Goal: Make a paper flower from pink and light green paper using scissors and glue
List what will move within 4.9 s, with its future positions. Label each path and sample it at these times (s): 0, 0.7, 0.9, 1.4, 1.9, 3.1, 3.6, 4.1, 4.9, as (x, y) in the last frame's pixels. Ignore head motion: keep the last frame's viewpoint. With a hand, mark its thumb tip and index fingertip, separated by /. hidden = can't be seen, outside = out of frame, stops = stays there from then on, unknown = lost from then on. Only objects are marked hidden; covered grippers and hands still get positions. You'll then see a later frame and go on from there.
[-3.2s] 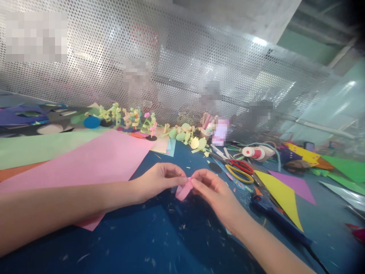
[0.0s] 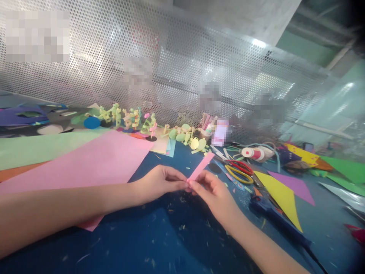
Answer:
pink paper strip: (197, 170) (193, 168) (192, 170) (193, 170) (187, 182) (186, 184) (185, 183) (185, 183) (189, 175)
left hand: (190, 187)/(191, 187) (188, 183)/(187, 187) (189, 182)/(188, 187) (187, 185)/(188, 190) (188, 186)/(189, 189) (188, 179)/(189, 183) (186, 176)/(185, 179) (186, 176)/(186, 180) (188, 180)/(188, 180)
right hand: (191, 181)/(192, 184) (192, 181)/(193, 180) (195, 181)/(192, 181) (193, 183)/(189, 182) (192, 183)/(189, 183) (192, 180)/(193, 177) (190, 191)/(186, 181) (193, 188)/(187, 185) (192, 182)/(193, 184)

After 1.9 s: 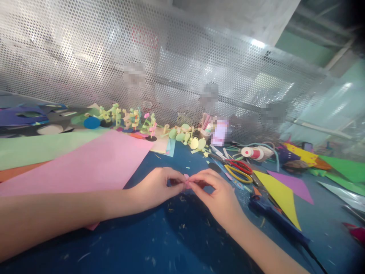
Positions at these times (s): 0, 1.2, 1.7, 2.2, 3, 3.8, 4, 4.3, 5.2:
pink paper strip: (186, 181) (186, 183) (185, 182) (185, 182) (189, 175) (188, 174) (189, 176) (192, 177) (191, 174)
left hand: (188, 185)/(189, 189) (188, 178)/(188, 183) (186, 175)/(185, 179) (186, 175)/(186, 180) (188, 179)/(188, 180) (188, 185)/(187, 182) (188, 187)/(189, 184) (188, 185)/(188, 184) (188, 181)/(189, 183)
right hand: (192, 183)/(189, 182) (192, 180)/(193, 176) (190, 190)/(186, 180) (193, 188)/(187, 184) (192, 181)/(193, 183) (190, 182)/(194, 182) (191, 181)/(194, 180) (191, 181)/(191, 184) (194, 179)/(197, 180)

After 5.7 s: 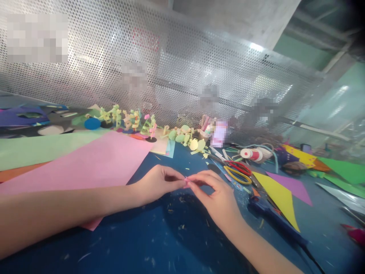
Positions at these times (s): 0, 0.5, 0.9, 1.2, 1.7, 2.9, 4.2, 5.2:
left hand: (188, 183)/(188, 186) (189, 185)/(187, 187) (187, 181)/(186, 183) (187, 180)/(186, 183) (186, 179)/(187, 184) (189, 182)/(190, 176) (189, 184)/(192, 179) (190, 186)/(192, 181)
right hand: (192, 183)/(189, 182) (191, 184)/(190, 186) (193, 180)/(190, 184) (193, 179)/(191, 183) (192, 181)/(191, 177) (190, 180)/(195, 185) (189, 180)/(193, 178) (189, 183)/(192, 192)

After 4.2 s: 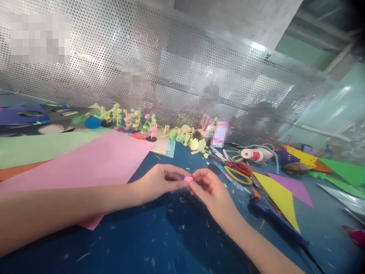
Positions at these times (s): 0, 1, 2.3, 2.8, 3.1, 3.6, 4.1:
left hand: (190, 184)/(193, 179) (190, 186)/(192, 181) (189, 175)/(189, 179) (189, 178)/(189, 182) (188, 179)/(191, 181) (189, 183)/(191, 185) (189, 180)/(192, 185)
right hand: (190, 180)/(193, 178) (189, 183)/(193, 192) (194, 181)/(193, 180) (195, 182)/(193, 181) (195, 183)/(193, 183) stops

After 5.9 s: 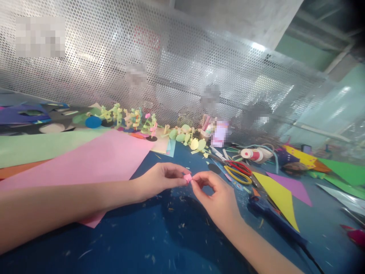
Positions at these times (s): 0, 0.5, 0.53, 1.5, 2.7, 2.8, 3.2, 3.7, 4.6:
left hand: (190, 181)/(192, 176) (189, 184)/(192, 178) (189, 184)/(192, 178) (189, 187)/(195, 180) (188, 183)/(186, 177) (188, 184)/(187, 180) (187, 188)/(188, 184) (188, 185)/(189, 179) (188, 181)/(190, 177)
right hand: (196, 182)/(193, 181) (195, 183)/(192, 184) (195, 183)/(192, 184) (195, 185)/(193, 185) (195, 183)/(193, 183) (196, 184)/(193, 184) (196, 188)/(193, 190) (196, 183)/(192, 184) (198, 181)/(194, 181)

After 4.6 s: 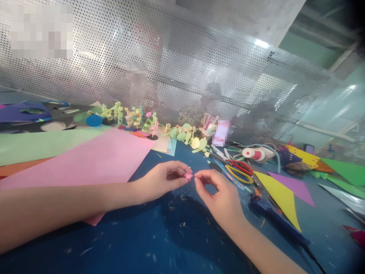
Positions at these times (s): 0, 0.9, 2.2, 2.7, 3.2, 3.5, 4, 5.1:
left hand: (190, 180)/(191, 176) (191, 187)/(192, 182) (190, 181)/(192, 175) (189, 182)/(190, 177) (190, 187)/(193, 184) stops
right hand: (199, 180)/(195, 179) (197, 186)/(195, 188) (196, 182)/(193, 181) (197, 182)/(193, 181) (198, 185)/(194, 189) stops

